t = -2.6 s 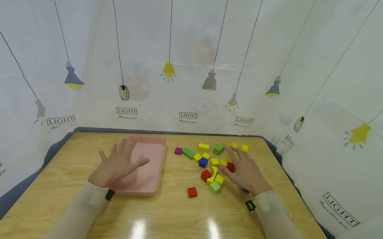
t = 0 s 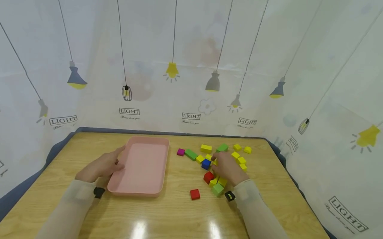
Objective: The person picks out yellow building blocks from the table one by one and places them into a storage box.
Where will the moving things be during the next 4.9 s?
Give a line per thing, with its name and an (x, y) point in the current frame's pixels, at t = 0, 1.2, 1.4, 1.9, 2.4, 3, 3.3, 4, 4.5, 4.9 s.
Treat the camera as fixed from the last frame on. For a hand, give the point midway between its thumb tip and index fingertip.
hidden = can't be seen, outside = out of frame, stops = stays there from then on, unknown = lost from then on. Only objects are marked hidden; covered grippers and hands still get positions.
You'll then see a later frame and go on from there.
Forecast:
yellow cube block: (215, 163) (179, 159) (166, 163) (148, 176) (150, 179) stops
yellow flat square block: (200, 159) (200, 159) (200, 159) (200, 159) (200, 159) (200, 159) (200, 159) (197, 159) (194, 158) (181, 156)
right hand: (211, 162) (177, 158) (165, 163) (148, 175) (160, 166) (193, 153) (197, 155) (197, 157) (193, 156) (182, 155)

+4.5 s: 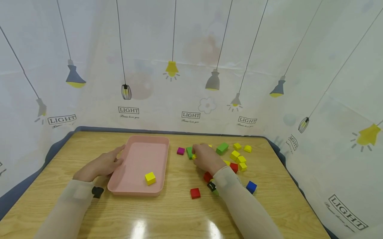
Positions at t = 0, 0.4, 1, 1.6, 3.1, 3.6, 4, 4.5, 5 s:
yellow flat square block: (194, 157) (181, 155) (151, 166) (135, 180) (138, 184) stops
yellow rectangular block: (209, 146) (209, 146) (209, 146) (209, 146) hidden (203, 146) (203, 148) (203, 147) (199, 144)
right hand: (193, 155) (182, 155) (154, 165) (138, 177) (198, 143) (203, 145) (204, 146) (203, 144) (199, 142)

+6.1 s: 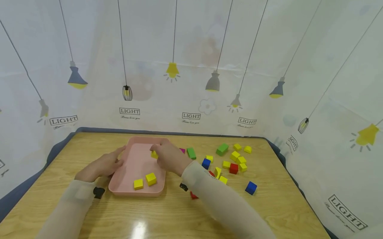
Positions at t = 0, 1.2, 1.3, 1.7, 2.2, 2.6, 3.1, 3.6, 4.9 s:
yellow rectangular block: (154, 155) (146, 169) stops
right hand: (157, 154) (153, 162) (156, 161) (174, 160) (195, 161) (208, 164) (211, 168) (211, 171) (210, 175)

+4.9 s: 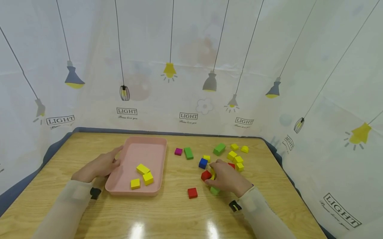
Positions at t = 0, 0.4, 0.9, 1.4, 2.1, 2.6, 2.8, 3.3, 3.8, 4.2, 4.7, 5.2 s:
yellow arch block: (212, 174) (213, 172) (208, 167) (189, 163) (159, 159) (155, 160) stops
right hand: (207, 175) (207, 171) (203, 165) (185, 162) (157, 159) (155, 158) (156, 158) (170, 154) (191, 153) (203, 154) (207, 157) (208, 159)

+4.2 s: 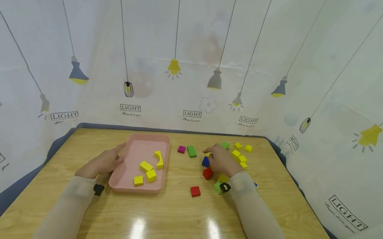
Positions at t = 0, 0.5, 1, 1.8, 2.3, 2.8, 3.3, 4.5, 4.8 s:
yellow half-cylinder block: (208, 155) (212, 156) (214, 159) (215, 159) (215, 158) (211, 155) (190, 157) (155, 183) (156, 184)
right hand: (206, 153) (210, 156) (212, 158) (212, 158) (212, 157) (209, 154) (188, 157) (155, 180) (161, 175)

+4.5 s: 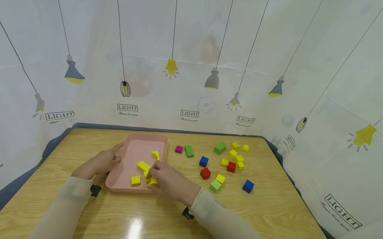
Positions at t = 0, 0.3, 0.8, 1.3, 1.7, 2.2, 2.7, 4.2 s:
small yellow block: (220, 179) (220, 179) (220, 179) (220, 179) (220, 179) (220, 179) (220, 178) (196, 156)
right hand: (152, 181) (158, 176) (181, 167) (208, 164) (217, 169) (217, 177) (215, 178) (194, 155)

